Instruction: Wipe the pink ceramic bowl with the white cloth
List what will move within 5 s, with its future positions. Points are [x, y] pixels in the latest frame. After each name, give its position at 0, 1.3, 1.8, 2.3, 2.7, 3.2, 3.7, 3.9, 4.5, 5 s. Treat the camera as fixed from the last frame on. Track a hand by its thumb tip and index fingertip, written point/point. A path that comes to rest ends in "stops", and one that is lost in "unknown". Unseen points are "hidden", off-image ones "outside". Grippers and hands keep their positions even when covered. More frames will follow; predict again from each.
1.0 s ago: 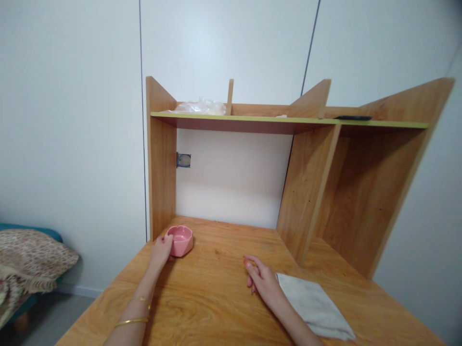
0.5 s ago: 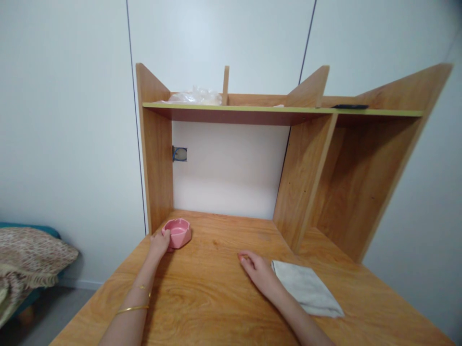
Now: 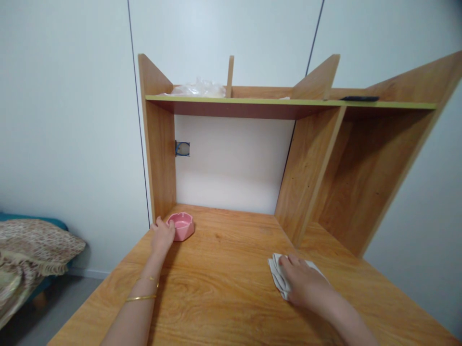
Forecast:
white cloth: [292, 277] [210, 259] [190, 259] [172, 254] stops
right hand: [296, 292]/[280, 267] [237, 262]/[243, 278] [235, 264]/[238, 280] [235, 265]/[238, 278] [234, 260]/[235, 270] [235, 261]/[238, 247] [233, 266]/[237, 250] stops

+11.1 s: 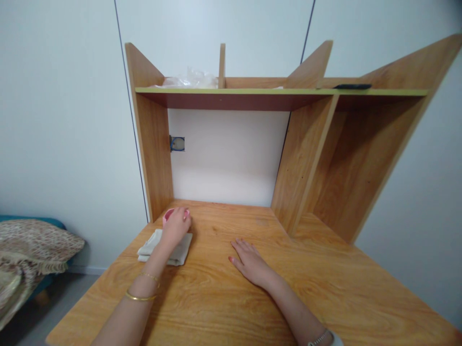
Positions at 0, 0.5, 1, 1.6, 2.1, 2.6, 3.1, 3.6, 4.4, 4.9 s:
pink ceramic bowl: [178, 217] [177, 219] [194, 221] [218, 224] [224, 232] stops
left hand: [187, 217]/[189, 211] [169, 216]/[170, 227] unknown
right hand: [230, 258]/[233, 244] [230, 258]/[232, 244] [231, 259]/[232, 244] [232, 245]/[239, 227] [225, 256]/[235, 225] [223, 253]/[231, 223] [226, 250]/[235, 225] [227, 248]/[237, 223] [239, 235]/[239, 214] [154, 268]/[165, 255]

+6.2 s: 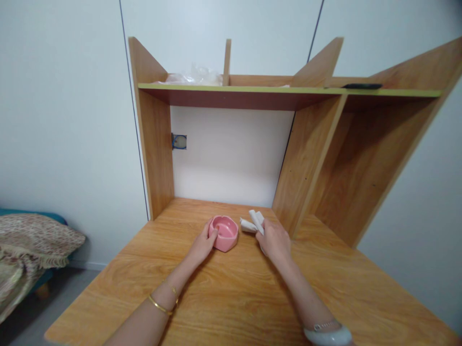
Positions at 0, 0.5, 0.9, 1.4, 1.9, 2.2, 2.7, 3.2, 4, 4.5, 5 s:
pink ceramic bowl: [224, 233] [224, 233] [225, 233] [226, 233] [228, 234] [228, 235] [228, 235] [232, 237] [241, 223] [236, 227] [232, 232]
white cloth: [253, 223] [253, 234] [255, 238] [281, 231] [272, 238] [247, 231] [248, 237] [257, 249] [251, 242] [250, 246] [246, 249]
left hand: [218, 228]/[215, 218] [219, 228]/[214, 219] [219, 229]/[216, 218] [220, 230]/[218, 217] [222, 232]/[221, 218] [223, 233]/[221, 218] [229, 236]/[225, 218] [234, 247]/[235, 224] [242, 251]/[229, 226] [239, 249]/[230, 234] [232, 248]/[223, 223]
right hand: [262, 233]/[261, 230] [247, 241]/[251, 239] [261, 226]/[258, 231] [301, 214]/[299, 215] [275, 215]/[273, 216] [242, 229]/[240, 231] [241, 232]/[247, 225] [244, 236]/[252, 224] [248, 227]/[247, 223] [244, 229]/[252, 217] [243, 234]/[252, 216]

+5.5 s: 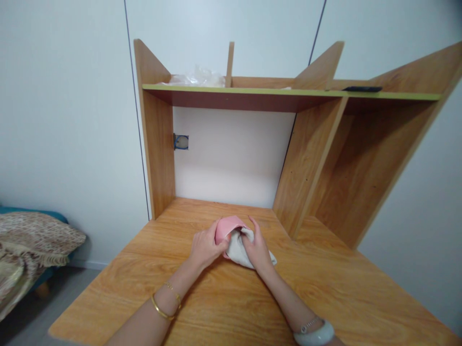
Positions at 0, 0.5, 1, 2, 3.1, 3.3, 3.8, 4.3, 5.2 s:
pink ceramic bowl: [230, 230] [239, 222] [234, 226] [231, 234] [233, 224] [233, 226] [235, 235] [235, 226] [234, 227]
white cloth: [242, 249] [248, 244] [246, 245] [244, 252] [244, 244] [245, 248] [250, 254] [247, 250] [247, 255]
left hand: [228, 237]/[222, 220] [242, 246]/[231, 222] [240, 246]/[227, 226] [233, 245]/[226, 222] [237, 240]/[225, 221] [238, 241]/[225, 222] [238, 250]/[229, 223] unknown

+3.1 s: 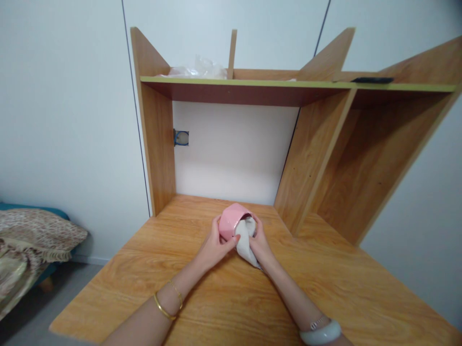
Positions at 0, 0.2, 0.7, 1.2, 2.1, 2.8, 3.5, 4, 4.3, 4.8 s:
pink ceramic bowl: [234, 221] [234, 223] [236, 232] [236, 223] [235, 224] [235, 229] [238, 220] [237, 226] [238, 232] [234, 232]
white cloth: [245, 241] [246, 245] [251, 250] [248, 247] [248, 252] [249, 252] [251, 251] [252, 254] stops
left hand: [238, 237]/[226, 218] [239, 238]/[226, 219] [239, 247]/[230, 220] unknown
right hand: [238, 231]/[250, 216] [238, 232]/[248, 217] [249, 230]/[256, 212] [251, 224]/[257, 211] [238, 232]/[248, 217] [247, 229]/[255, 212] [251, 223]/[259, 211] [245, 229]/[259, 213] [248, 230]/[264, 209] [247, 230]/[255, 210]

